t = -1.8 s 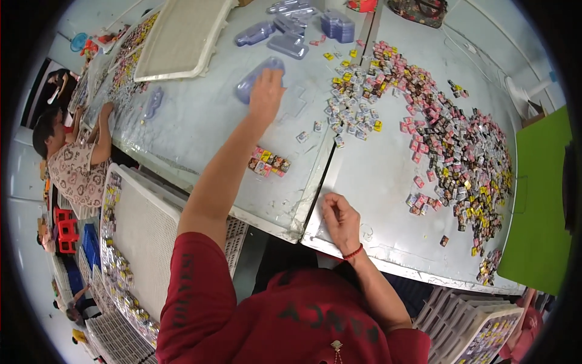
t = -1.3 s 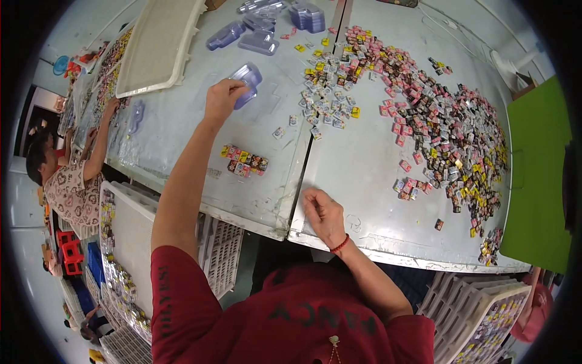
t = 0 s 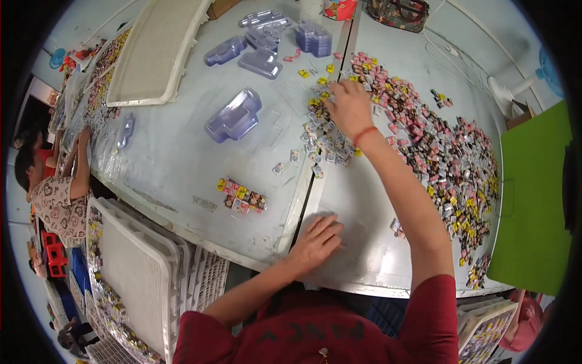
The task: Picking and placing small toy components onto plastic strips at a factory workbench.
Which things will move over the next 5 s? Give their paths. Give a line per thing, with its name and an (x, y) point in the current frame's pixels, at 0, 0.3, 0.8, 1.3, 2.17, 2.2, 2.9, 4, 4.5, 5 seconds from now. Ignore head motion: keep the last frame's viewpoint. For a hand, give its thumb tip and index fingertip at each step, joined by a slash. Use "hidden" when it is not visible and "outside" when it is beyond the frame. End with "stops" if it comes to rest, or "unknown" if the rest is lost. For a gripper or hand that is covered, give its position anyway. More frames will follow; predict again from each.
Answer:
single clear blister tray: hidden (349, 238) (349, 228) (358, 234) (373, 243) (373, 243) hidden (386, 270) stops
left hand: (339, 246)/(336, 240) (340, 246)/(337, 239) (342, 244)/(340, 236) (340, 242)/(339, 235) (346, 211)/(348, 206) (349, 210)/(352, 204) (395, 210)/(394, 204) (356, 247)/(360, 237) (357, 214)/(360, 205) (361, 205)/(373, 192)
right hand: (329, 102)/(332, 88) (311, 94)/(312, 82) (364, 119)/(363, 108) (368, 137)/(360, 127) (415, 203)/(416, 189) (417, 205)/(418, 192) (409, 204)/(410, 191) (415, 235)/(417, 226) (384, 220)/(388, 212) (385, 225)/(390, 217)

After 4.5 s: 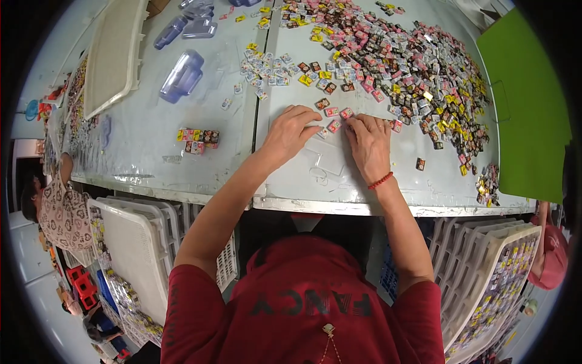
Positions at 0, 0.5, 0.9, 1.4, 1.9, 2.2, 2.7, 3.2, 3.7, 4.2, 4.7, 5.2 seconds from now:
white miniature packet: (323, 133) (323, 133) (323, 133) (320, 135) (320, 135) (309, 130) (306, 119) (309, 116) (311, 115) hidden hidden hidden
brown miniature packet: (322, 104) (325, 112) (324, 117) (323, 113) (323, 113) (323, 113) (323, 113) (323, 113) (320, 113) (320, 117) (321, 122) (319, 122)
pink miniature packet: (334, 126) (334, 126) (334, 126) (334, 126) (334, 126) (334, 126) (336, 132) (335, 134) (346, 128) stops
left hand: (316, 129)/(317, 119) (321, 121)/(330, 104) (323, 126)/(334, 110) (320, 142)/(322, 132) (316, 141)/(317, 132) (315, 138)/(310, 130) (307, 128)/(304, 115) (310, 125)/(312, 114) (312, 127)/(308, 111) (325, 130)/(330, 106) (330, 130)/(335, 111) (324, 129)/(328, 112)
right hand: (349, 130)/(351, 120) (353, 135)/(355, 125) (345, 137)/(348, 123) (349, 146)/(352, 132) (349, 137)/(351, 126) (347, 134)/(351, 126) (339, 137)/(343, 126) (339, 136)/(341, 129) (353, 119)/(355, 114) (354, 115)/(356, 107) (343, 121)/(346, 118) (369, 111)/(376, 109)

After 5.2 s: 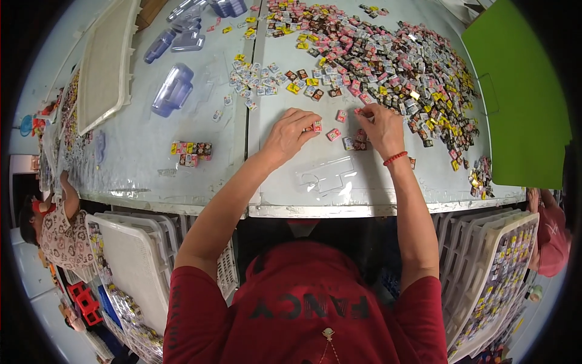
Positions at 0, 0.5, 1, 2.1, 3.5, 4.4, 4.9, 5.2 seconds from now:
white miniature packet: hidden hidden hidden (305, 126) hidden hidden (301, 167) (301, 167)
brown miniature packet: (309, 128) hidden hidden (314, 124) hidden (311, 167) stops
pink miniature packet: (316, 126) hidden hidden (323, 125) hidden (320, 167) stops
pink miniature packet: (341, 116) (341, 116) (341, 116) (335, 124) (325, 160) (328, 166) stops
pink miniature packet: (334, 135) (334, 134) hidden hidden hidden hidden (287, 171) (288, 170)
pink miniature packet: (360, 113) (347, 115) (347, 115) hidden (333, 160) (337, 166) stops
white and blue miniature packet: (348, 143) (351, 142) (365, 128) hidden hidden (343, 165) stops
left hand: (315, 135)/(318, 118) (328, 141)/(337, 126) (323, 132)/(324, 121) (313, 139)/(314, 115) (321, 165)/(323, 151) (319, 176)/(318, 156) (292, 182)/(289, 162) (293, 178)/(291, 158)
right hand: (358, 115)/(365, 112) (357, 141)/(356, 127) (361, 135)/(361, 121) (343, 132)/(336, 114) (341, 164)/(338, 148) (343, 174)/(344, 165) (350, 177)/(352, 165) (349, 176)/(351, 165)

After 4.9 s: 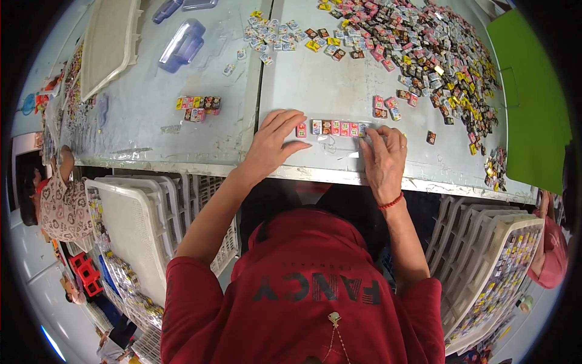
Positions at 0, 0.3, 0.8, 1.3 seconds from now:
pink miniature packet: (301, 130) (302, 128) (288, 117) hidden
left hand: (305, 144)/(304, 121) (306, 140)/(306, 118) (293, 134)/(293, 112) (354, 157)/(359, 116)
right hand: (367, 144)/(370, 131) (367, 143)/(370, 131) (369, 146)/(370, 136) (387, 135)/(389, 128)

